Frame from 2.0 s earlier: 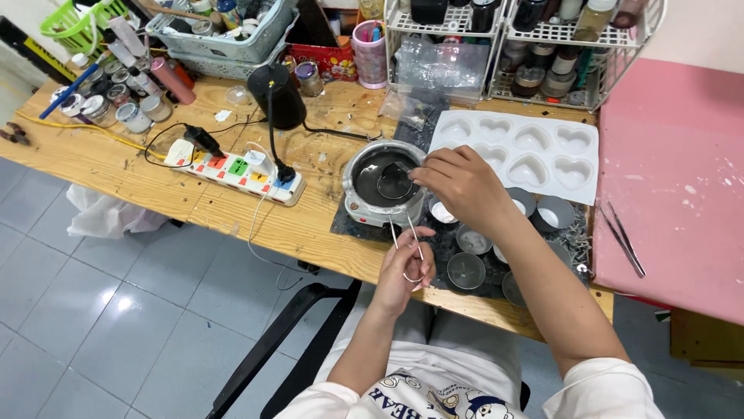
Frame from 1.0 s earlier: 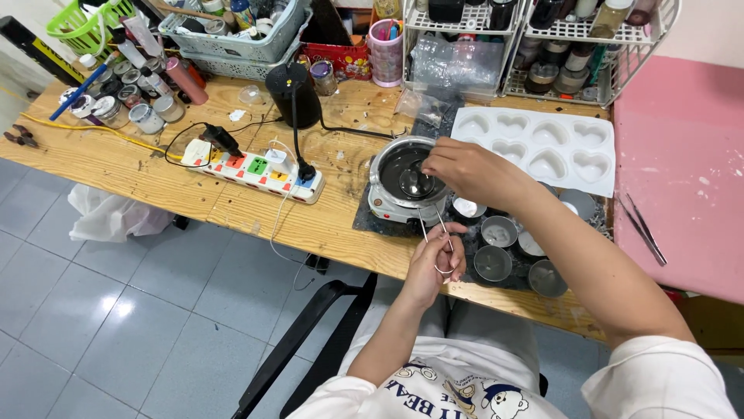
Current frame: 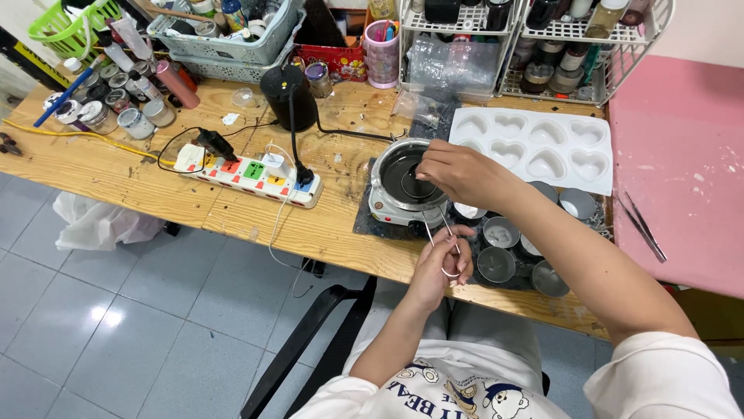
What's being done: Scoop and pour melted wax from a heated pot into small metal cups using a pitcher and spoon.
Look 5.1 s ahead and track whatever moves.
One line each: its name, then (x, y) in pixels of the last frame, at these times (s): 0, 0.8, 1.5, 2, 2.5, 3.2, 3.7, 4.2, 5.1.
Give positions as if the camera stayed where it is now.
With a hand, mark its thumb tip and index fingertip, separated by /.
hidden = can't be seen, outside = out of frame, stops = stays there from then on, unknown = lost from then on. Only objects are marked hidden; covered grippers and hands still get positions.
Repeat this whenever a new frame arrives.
metal spoon: (417, 176) (429, 173) (448, 164) (439, 162) (415, 176) (431, 171) (436, 171) (440, 171) (434, 173)
right hand: (422, 180)/(424, 175) (440, 197)/(437, 187) (465, 143)/(456, 156) (467, 143)/(457, 150) (425, 195)/(421, 187) (444, 178)/(443, 173) (420, 186)/(421, 181) (458, 179)/(454, 175) (444, 187)/(442, 181)

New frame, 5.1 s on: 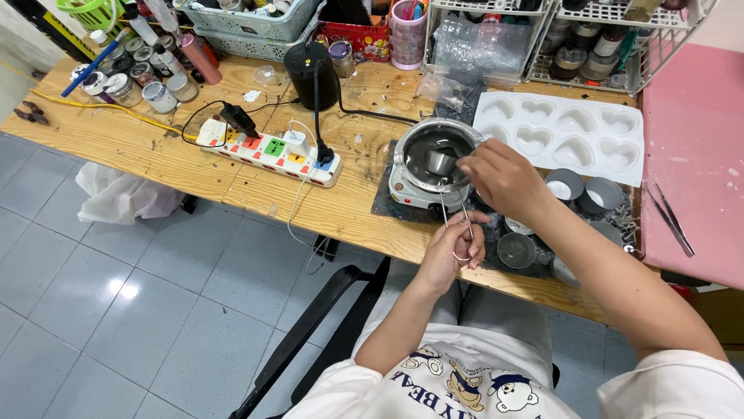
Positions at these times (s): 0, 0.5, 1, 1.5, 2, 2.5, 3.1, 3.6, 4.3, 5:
metal spoon: (458, 156) (479, 147) (466, 154) (477, 146) (452, 155) (475, 151) (478, 145) (469, 149) (467, 152) (456, 163)
right hand: (468, 170)/(466, 164) (514, 118)/(498, 132) (485, 141)/(478, 149) (510, 134)/(501, 142) (469, 179)/(460, 167) (491, 130)/(481, 143) (505, 124)/(496, 133) (481, 162)/(477, 155) (480, 162)/(478, 157) (474, 192)/(470, 181)

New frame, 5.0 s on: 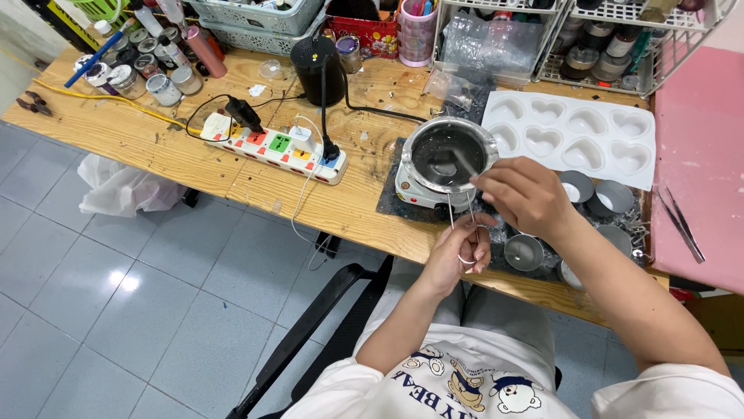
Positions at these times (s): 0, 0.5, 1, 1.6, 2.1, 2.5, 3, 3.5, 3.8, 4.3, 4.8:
metal spoon: (463, 162) (482, 158) (488, 149) (466, 159) (481, 151) (497, 134) stops
metal tweezers: (681, 225) (681, 225) (681, 225) (681, 225) (681, 225) (681, 225) (681, 225) (691, 211) (655, 178) (476, 151) (487, 152)
small metal cup: (444, 164) (441, 173) (441, 170) (449, 160) (453, 160) (441, 168) (436, 164) (436, 164) (436, 164) (436, 164) (461, 162)
left hand: (471, 223)/(494, 226) (471, 224)/(492, 225) (471, 224)/(493, 226) (474, 226)/(495, 229) (472, 226)/(494, 228) (471, 227)/(492, 228) (478, 225)/(498, 226) (519, 209)/(528, 208) (516, 208)/(524, 207) (496, 217)/(510, 220) (491, 219)/(506, 222)
right hand: (481, 191)/(478, 180) (500, 143)/(489, 152) (503, 128)/(494, 141) (478, 179)/(475, 170) (503, 137)/(495, 141) (543, 113)/(524, 122) (517, 147)/(528, 115) (680, 227)/(699, 224) (652, 188)/(658, 178) (474, 158)/(490, 158) (501, 166)/(506, 161)

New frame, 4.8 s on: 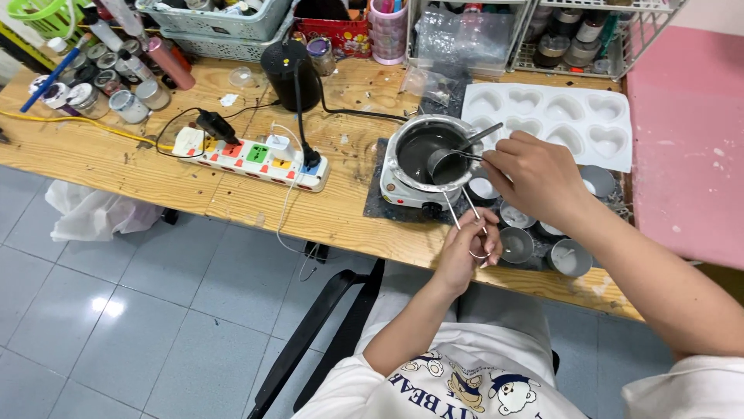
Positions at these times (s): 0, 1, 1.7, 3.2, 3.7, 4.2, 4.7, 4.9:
metal tweezers: (472, 156) (500, 172) (500, 173) (498, 177) (498, 175) (492, 146) (537, 85) (564, 131)
small metal cup: (445, 165) (461, 167) (462, 167) (462, 169) (462, 168) (452, 149) (503, 100) (523, 145)
left hand: (479, 220)/(494, 223) (473, 220)/(487, 224) (472, 222)/(487, 226) (471, 222)/(487, 226) (472, 222)/(487, 225) (472, 223)/(486, 225) (467, 223)/(483, 226) (449, 222)/(472, 232)
right hand: (486, 168)/(490, 163) (513, 185)/(510, 172) (512, 186)/(509, 175) (511, 189)/(508, 178) (511, 191)/(508, 178) (503, 157)/(501, 149) (548, 92)/(558, 97) (575, 138)/(572, 136)

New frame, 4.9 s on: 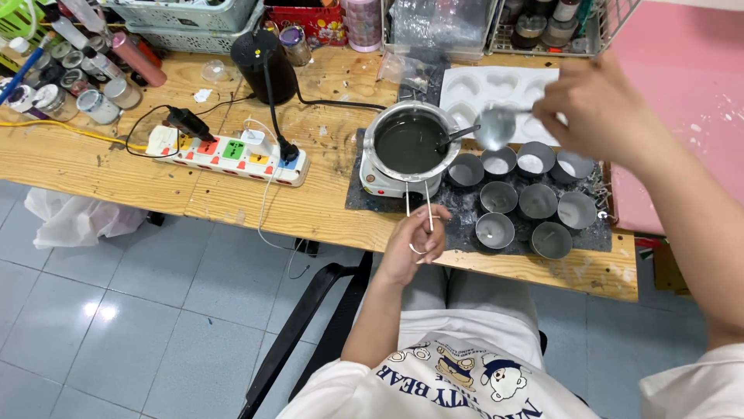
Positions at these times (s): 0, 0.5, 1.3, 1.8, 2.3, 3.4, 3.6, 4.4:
metal spoon: (457, 135) (457, 135) (457, 135) (457, 135) (457, 135) (457, 135) (442, 120) (436, 129)
metal tweezers: (529, 111) (490, 185) (550, 173) (457, 128) (512, 132) (618, 176) stops
small metal cup: (494, 127) (464, 201) (458, 207) stops
small metal cup: (498, 197) (498, 197) (515, 189) (429, 145) (402, 144) (402, 144) (402, 144) (405, 135)
left hand: (422, 209)/(446, 218) (415, 210)/(441, 221) (420, 212)/(444, 220) (429, 213)/(451, 219) (415, 216)/(435, 224) (427, 208)/(442, 217) (425, 209)/(441, 219) (364, 202)/(378, 199)
right hand: (542, 117)/(540, 115) (499, 196)/(503, 191) (560, 181)/(559, 174) (466, 138)/(473, 134) (516, 146)/(514, 125) (473, 145)/(481, 113) (451, 134)/(443, 129) (473, 115)/(461, 127)

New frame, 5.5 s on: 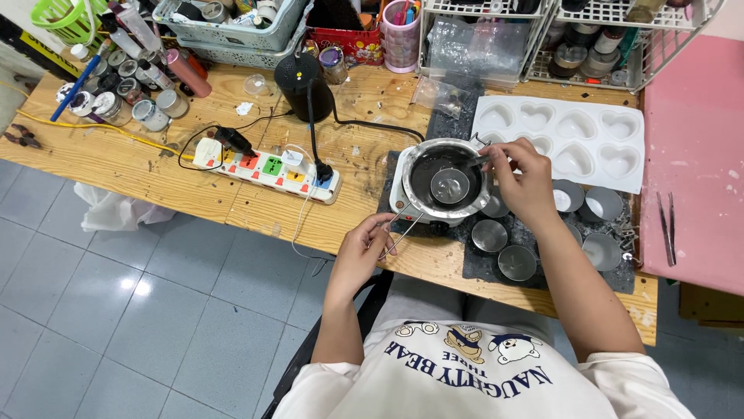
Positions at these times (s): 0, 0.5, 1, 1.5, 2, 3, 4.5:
metal spoon: (477, 161) (483, 155) (470, 174) (463, 175) (459, 188) (475, 165) (463, 152)
small metal cup: (450, 186) (448, 191) (449, 176) (437, 179) (441, 190) (441, 190) (426, 186)
left hand: (386, 230)/(396, 218) (387, 231)/(395, 219) (412, 239)/(431, 234) (445, 245)/(464, 247) (450, 245)/(467, 251) (411, 225)/(421, 253) (411, 225)/(421, 255)
right hand: (490, 154)/(480, 153) (525, 148)/(513, 148) (487, 200)/(481, 192) (479, 202)/(474, 191) (485, 213)/(474, 202) (520, 181)/(492, 173) (518, 173)/(481, 157)

